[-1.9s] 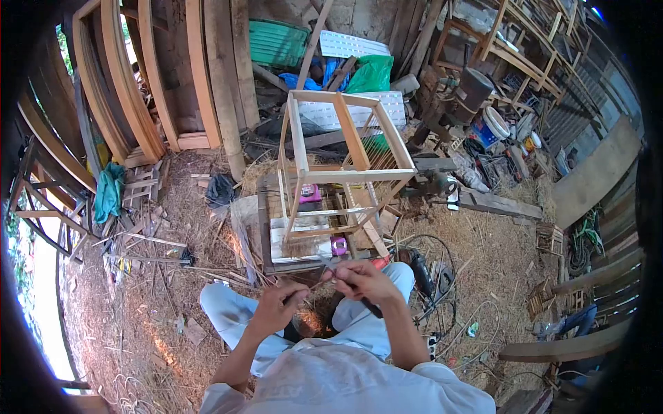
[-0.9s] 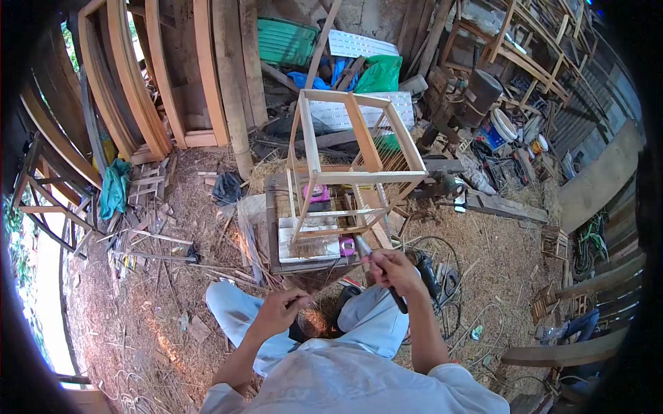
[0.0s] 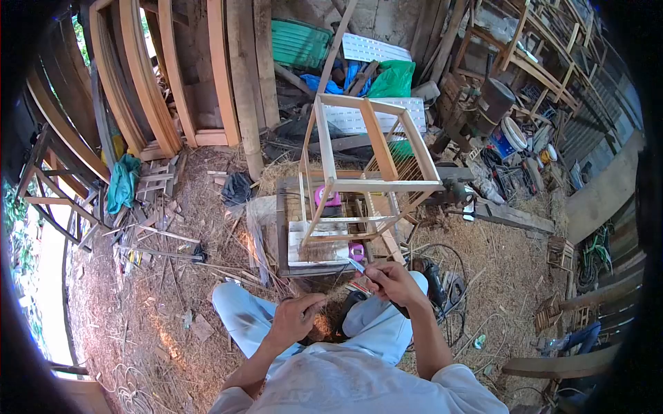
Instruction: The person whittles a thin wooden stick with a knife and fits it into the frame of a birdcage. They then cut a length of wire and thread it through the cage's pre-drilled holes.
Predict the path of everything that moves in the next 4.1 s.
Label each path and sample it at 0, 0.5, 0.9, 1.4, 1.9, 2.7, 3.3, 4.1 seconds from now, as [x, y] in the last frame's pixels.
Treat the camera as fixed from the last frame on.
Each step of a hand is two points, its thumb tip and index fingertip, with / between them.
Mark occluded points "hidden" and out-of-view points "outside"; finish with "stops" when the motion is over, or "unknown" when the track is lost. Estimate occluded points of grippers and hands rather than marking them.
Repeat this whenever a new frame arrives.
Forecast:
knife with dark handle: [377, 285] [404, 279] [383, 285] [399, 267] [356, 299] [408, 275] [404, 290] [384, 296]
thin wooden stick: [342, 286] [319, 279] [330, 278] [336, 279] [332, 283] [342, 288] [346, 293] [332, 278]
left hand: [321, 302]/[323, 294] [293, 296]/[296, 292] [304, 297]/[304, 293] [303, 298]/[303, 293] [314, 289]/[315, 283] [302, 305]/[304, 301] [300, 314]/[313, 307] [303, 290]/[303, 286]
right hand: [368, 267]/[359, 275] [401, 255]/[391, 259] [385, 253]/[373, 250] [404, 236]/[399, 242] [350, 273]/[335, 270] [405, 251]/[391, 254] [395, 268]/[387, 277] [379, 276]/[368, 269]

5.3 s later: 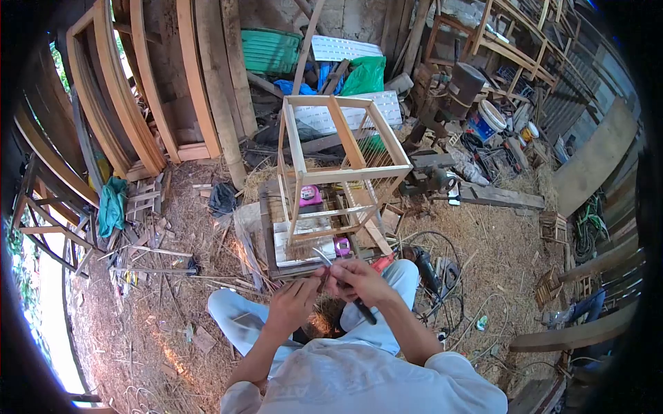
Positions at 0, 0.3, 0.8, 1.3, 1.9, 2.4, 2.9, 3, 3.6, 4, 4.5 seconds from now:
knife with dark handle: [346, 287] [388, 270] [399, 249] [348, 266] [321, 277] [334, 267] [361, 259] [345, 268] [347, 272] [335, 272] [358, 271]
thin wooden stick: [325, 273] [333, 274] [315, 267] [293, 265] [294, 260] [304, 251] [321, 257] [318, 258] [319, 264] [314, 265] [329, 267]
left hand: [313, 286]/[315, 280] [296, 296]/[302, 286] [265, 281]/[267, 279] [222, 269]/[217, 263] [285, 244]/[282, 235] [295, 254]/[292, 242] [301, 271]/[301, 262] [307, 266]/[309, 259] [299, 274]/[303, 265] [307, 270]/[308, 263] [311, 280]/[314, 274]
right hand: [335, 265]/[319, 271] [377, 248]/[366, 257] [386, 228]/[380, 224] [331, 250]/[328, 251] [305, 260]/[303, 264] [328, 243]/[310, 223] [344, 244]/[331, 250] [334, 248]/[319, 251] [330, 255]/[321, 260] [317, 259]/[309, 257] [343, 247]/[341, 263]

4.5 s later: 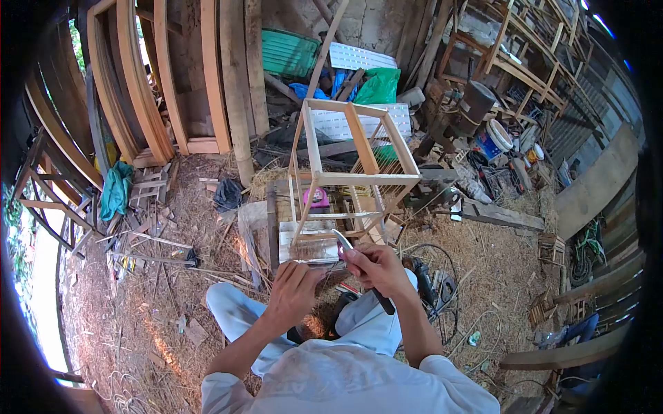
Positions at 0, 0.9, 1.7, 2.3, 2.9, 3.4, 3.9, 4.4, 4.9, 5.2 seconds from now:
knife with dark handle: [364, 271] [371, 265] [394, 255] [401, 254] [404, 254] [371, 260] [419, 237] [376, 254] [406, 247] [389, 240]
thin wooden stick: [336, 266] [332, 264] [337, 262] [336, 259] [340, 261] [333, 259] [322, 251] [327, 246] [333, 248] [326, 245]
left hand: [317, 277]/[321, 271] [299, 274]/[304, 268] [295, 272]/[298, 267] [287, 267]/[288, 263] [281, 274]/[283, 270] [298, 267]/[307, 261] [262, 260]/[271, 253] [288, 257]/[297, 253] [261, 264]/[263, 260] [273, 256]/[273, 252]
right hand: [352, 247]/[348, 263] [359, 245]/[350, 249] [387, 228]/[380, 239] [395, 227]/[383, 228] [396, 235]/[387, 240] [365, 231]/[353, 236] [418, 212]/[409, 216] [369, 229]/[357, 234] [399, 223]/[389, 228] [378, 219]/[370, 222]

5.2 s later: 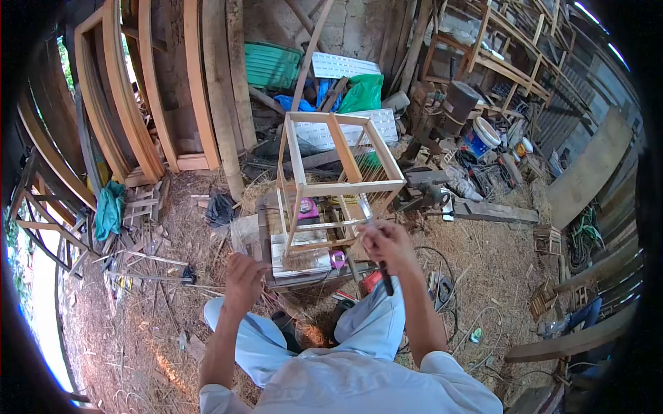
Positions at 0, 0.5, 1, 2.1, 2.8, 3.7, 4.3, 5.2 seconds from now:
knife with dark handle: [377, 246] [388, 245] [370, 252] [391, 257] [385, 237] [368, 258] [327, 246] [403, 180]
thin wooden stick: [316, 255] [319, 252] [328, 255] [339, 270] [312, 251] [283, 242] [304, 227] [357, 185]
left hand: [264, 269]/[265, 265] [259, 268]/[260, 265] [298, 278]/[299, 270] [283, 299]/[292, 292] [253, 273]/[254, 269] [218, 230]/[218, 229] [295, 225]/[292, 222] [335, 188]/[337, 177]
right hand: [365, 226]/[357, 230] [382, 220]/[373, 226] [361, 227]/[354, 234] [384, 233]/[379, 242] [373, 232]/[369, 224] [353, 256]/[352, 251] [311, 240]/[308, 225] [389, 182]/[386, 172]

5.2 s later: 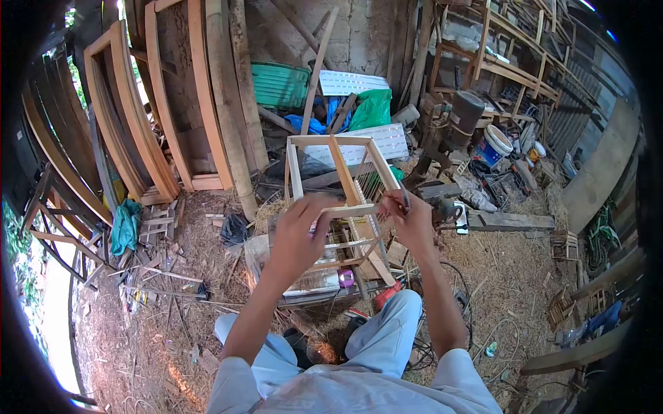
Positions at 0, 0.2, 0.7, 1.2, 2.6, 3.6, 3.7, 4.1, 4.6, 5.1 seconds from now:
knife with dark handle: [403, 201] [408, 201] [405, 252] hidden hidden hidden hidden hidden hidden hidden
thin wooden stick: [354, 208] hidden hidden hidden [379, 287] hidden hidden hidden hidden hidden
wooden birdcage frame: [340, 202] [340, 202] [311, 170] [271, 189] [294, 222] [297, 216] [297, 215] [300, 215] [302, 217] [315, 224]
left hand: [331, 213]/[331, 203] [357, 173]/[338, 162] [309, 152]/[301, 141] [272, 214]/[257, 179] [299, 234]/[291, 228] [297, 267]/[294, 259] [297, 268]/[294, 259] [298, 267]/[295, 258] stops
right hand: [389, 203]/[386, 193] [394, 202]/[392, 198] [398, 226]/[395, 228] [336, 229]/[341, 232] [322, 278]/[323, 265] [325, 268]/[322, 256] [326, 268]/[322, 256] [324, 266]/[322, 255] [320, 261]/[316, 258] [327, 261]/[327, 259]

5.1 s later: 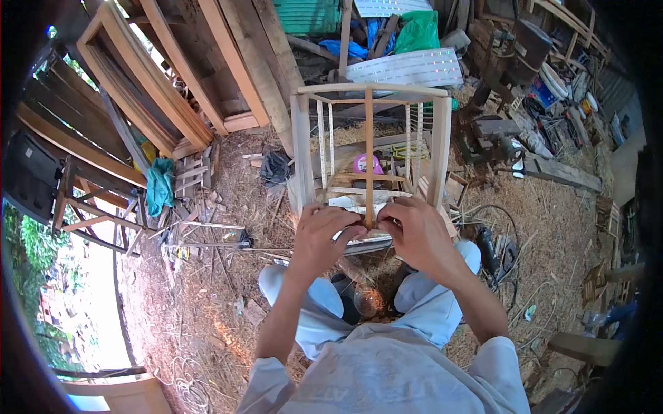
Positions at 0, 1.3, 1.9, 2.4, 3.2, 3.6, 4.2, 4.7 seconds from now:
wooden birdcage frame: [369, 164] [371, 159] [368, 147] [370, 147] [374, 137] [374, 137] [373, 135] [369, 141]
left hand: [358, 228]/[355, 216] [370, 234]/[359, 211] [369, 217]/[359, 197] [371, 214]/[364, 184] [364, 218]/[355, 192] [361, 219]/[358, 207] [356, 219]/[358, 208] [360, 216]/[362, 187]
right hand: [391, 220]/[390, 218] [389, 223]/[385, 216] [417, 195]/[405, 187] [412, 206]/[405, 197] [404, 209]/[404, 191] [404, 215]/[401, 201] [403, 212]/[399, 202] [391, 207]/[387, 198]

